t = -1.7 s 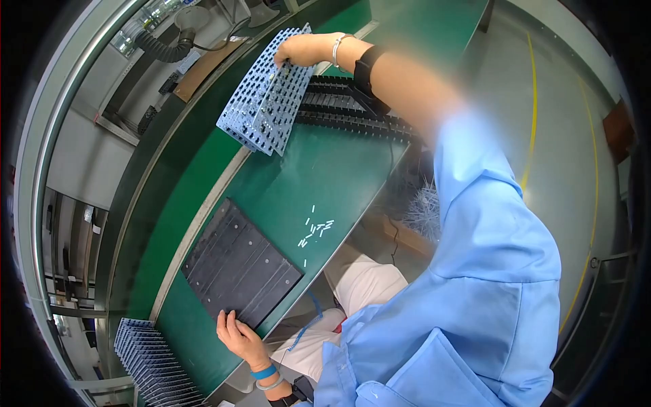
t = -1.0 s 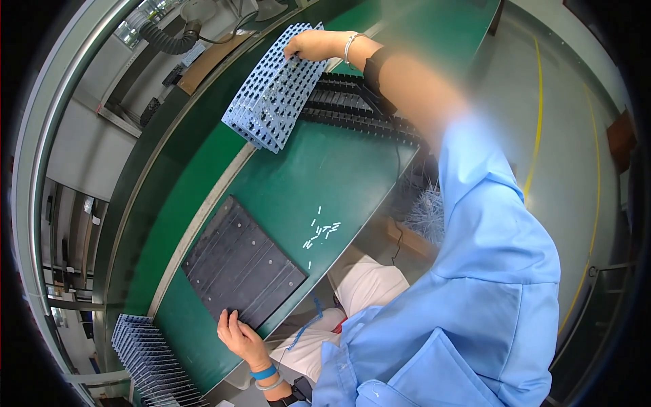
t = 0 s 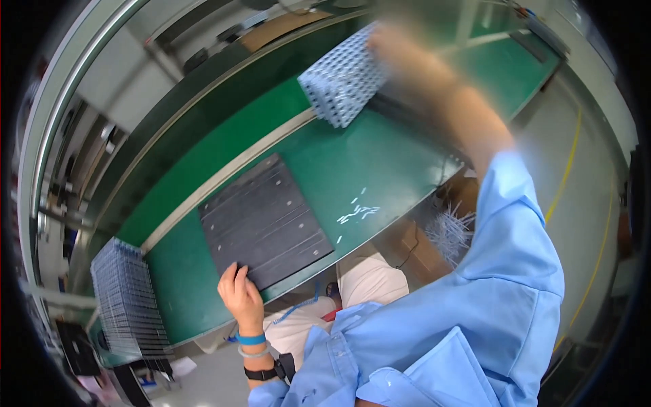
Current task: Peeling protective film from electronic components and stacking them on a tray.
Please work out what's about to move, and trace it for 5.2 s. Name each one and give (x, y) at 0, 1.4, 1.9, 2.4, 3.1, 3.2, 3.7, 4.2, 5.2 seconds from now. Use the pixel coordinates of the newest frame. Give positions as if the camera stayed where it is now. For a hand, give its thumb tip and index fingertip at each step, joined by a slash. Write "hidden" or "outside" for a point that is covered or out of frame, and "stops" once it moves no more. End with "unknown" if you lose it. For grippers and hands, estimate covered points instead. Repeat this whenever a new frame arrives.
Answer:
light blue keyboard circuit board: hidden (142, 353) (100, 351) (218, 244) (233, 223) (237, 215) (245, 213) (230, 221) (159, 211)
left hand: (243, 280)/(244, 269) (122, 354)/(123, 352) (90, 370)/(77, 356) (177, 268)/(173, 241) (189, 261)/(183, 250) (191, 255)/(187, 244) (198, 249)/(198, 242) (181, 261)/(179, 255) (154, 288)/(153, 279)
right hand: (374, 46)/(367, 46) (206, 315)/(192, 322) (179, 257)/(156, 240) (247, 228)/(241, 210) (286, 197)/(292, 186) (287, 192)/(299, 182) (290, 190)/(308, 180) (285, 199)/(291, 196) (446, 195)/(447, 187)

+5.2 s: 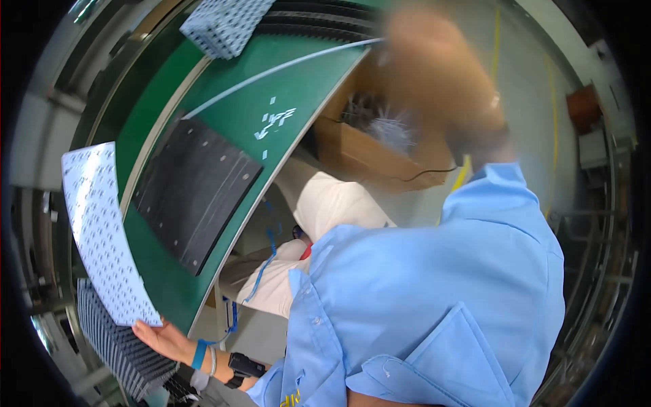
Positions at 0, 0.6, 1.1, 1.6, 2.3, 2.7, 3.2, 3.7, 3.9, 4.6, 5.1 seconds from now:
light blue keyboard circuit board: (102, 239) (147, 182) (159, 186) (171, 192) (178, 201) (180, 179) (124, 205) (140, 318) (146, 311) (116, 238) (191, 147)
left hand: (139, 325)/(133, 317) (138, 293)/(129, 285) (144, 274)/(135, 267) (150, 271)/(144, 270) (160, 265)/(159, 266) (155, 254)/(151, 254) (121, 282)/(121, 272) (170, 387)/(165, 379) (172, 384)/(167, 374) (136, 336)/(130, 326) (260, 269)/(261, 260)
right hand: (395, 50)/(392, 44) (426, 54)/(415, 38) (203, 107)/(203, 93) (226, 109)/(222, 99) (245, 106)/(242, 96) (233, 104)/(243, 97) (158, 107)/(161, 89) (177, 262)/(174, 251) (187, 238)/(185, 229) (169, 188)/(170, 182) (187, 100)/(194, 100)

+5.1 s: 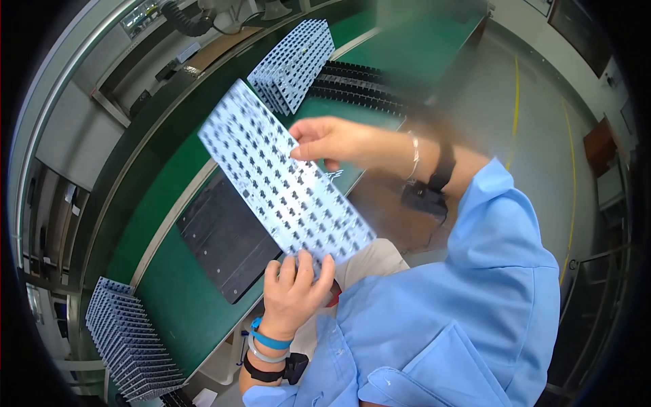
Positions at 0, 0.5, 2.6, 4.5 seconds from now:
light blue keyboard circuit board: (285, 181) (314, 75) (301, 72) (268, 84)
left hand: (312, 274)/(319, 261) (232, 280)/(223, 270) unknown
right hand: (291, 152)/(287, 153) (321, 48)/(312, 48) (312, 53)/(304, 52) (289, 100)/(270, 97)

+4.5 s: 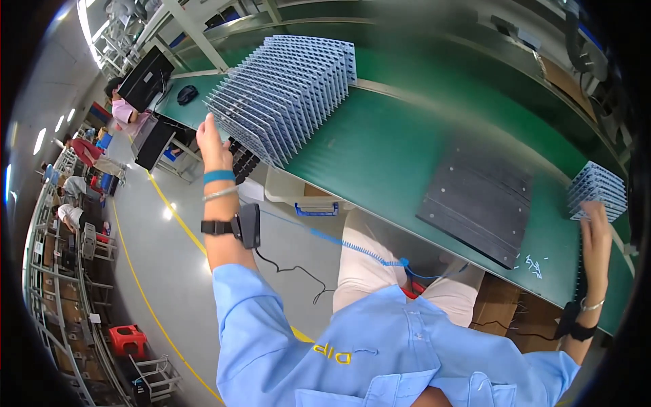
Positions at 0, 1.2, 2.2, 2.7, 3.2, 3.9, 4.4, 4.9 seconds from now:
light blue keyboard circuit board: (239, 134) (450, 186) (453, 193) (468, 192) (487, 196) (348, 157) (319, 154) (304, 93)
long thin board edge strip: hidden hidden hidden hidden hidden (398, 247) (386, 240) (565, 372)
left hand: (212, 118)/(208, 119) (396, 206)/(430, 179) (393, 180)/(393, 166) (403, 175)/(401, 168) (420, 169)/(417, 166) (229, 239)/(232, 229) (223, 235)/(221, 223) (207, 226)/(215, 212)
right hand: (590, 221)/(590, 203) (540, 223)/(545, 168) (534, 247)/(532, 239) (538, 248)/(538, 239) (549, 238)/(551, 231) (391, 206)/(390, 192) (394, 199)/(385, 190) unknown

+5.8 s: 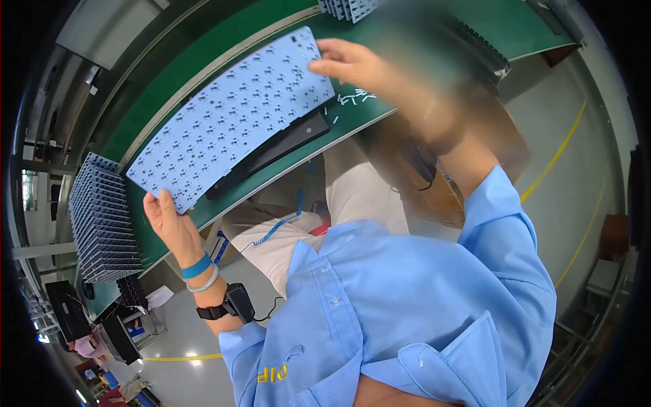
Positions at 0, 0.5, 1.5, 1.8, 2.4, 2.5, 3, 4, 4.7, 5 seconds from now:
light blue keyboard circuit board: (230, 118) (230, 122) (225, 130) (225, 131) (248, 119) (244, 117) (146, 162) (146, 150) outside outside
left hand: (160, 194)/(158, 186) (170, 186)/(168, 184) (176, 179)/(175, 181) (178, 180)/(176, 183) (185, 165)/(178, 169) (185, 167)/(178, 171) (116, 249)/(117, 242) (130, 248)/(125, 243) (209, 193)/(204, 179) (194, 191)/(191, 180)
right hand: (323, 62)/(321, 50) (318, 73)/(318, 67) (332, 77)/(335, 70) (331, 81)/(334, 75) (317, 75)/(321, 72) (316, 76)/(320, 71) (212, 139)/(214, 132) (282, 88)/(272, 88) outside outside

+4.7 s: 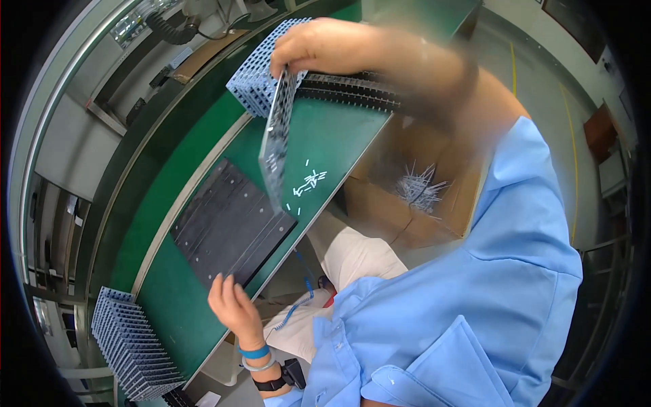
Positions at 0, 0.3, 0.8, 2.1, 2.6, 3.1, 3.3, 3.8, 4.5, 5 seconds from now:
light blue keyboard circuit board: (278, 127) (292, 81) (288, 79) (289, 78) (257, 86) stops
light blue keyboard circuit board: hidden hidden hidden hidden hidden (143, 392) (143, 392) (143, 392) (144, 396) (96, 375)
left hand: (236, 287)/(228, 278) (222, 290)/(217, 282) (220, 292)/(216, 285) (224, 293)/(221, 285) (176, 356)/(165, 352) (150, 372)/(138, 381) (147, 375)/(136, 379) (126, 389)/(134, 393) (116, 400)/(120, 403) unknown
right hand: (292, 74)/(272, 72) (295, 55)/(287, 55) (292, 62)/(285, 63) (296, 60)/(287, 60) (294, 63)/(282, 61) (228, 211)/(213, 216) (223, 232)/(207, 240) (235, 264)/(222, 271) (255, 229)/(244, 231) (219, 205)/(193, 193)

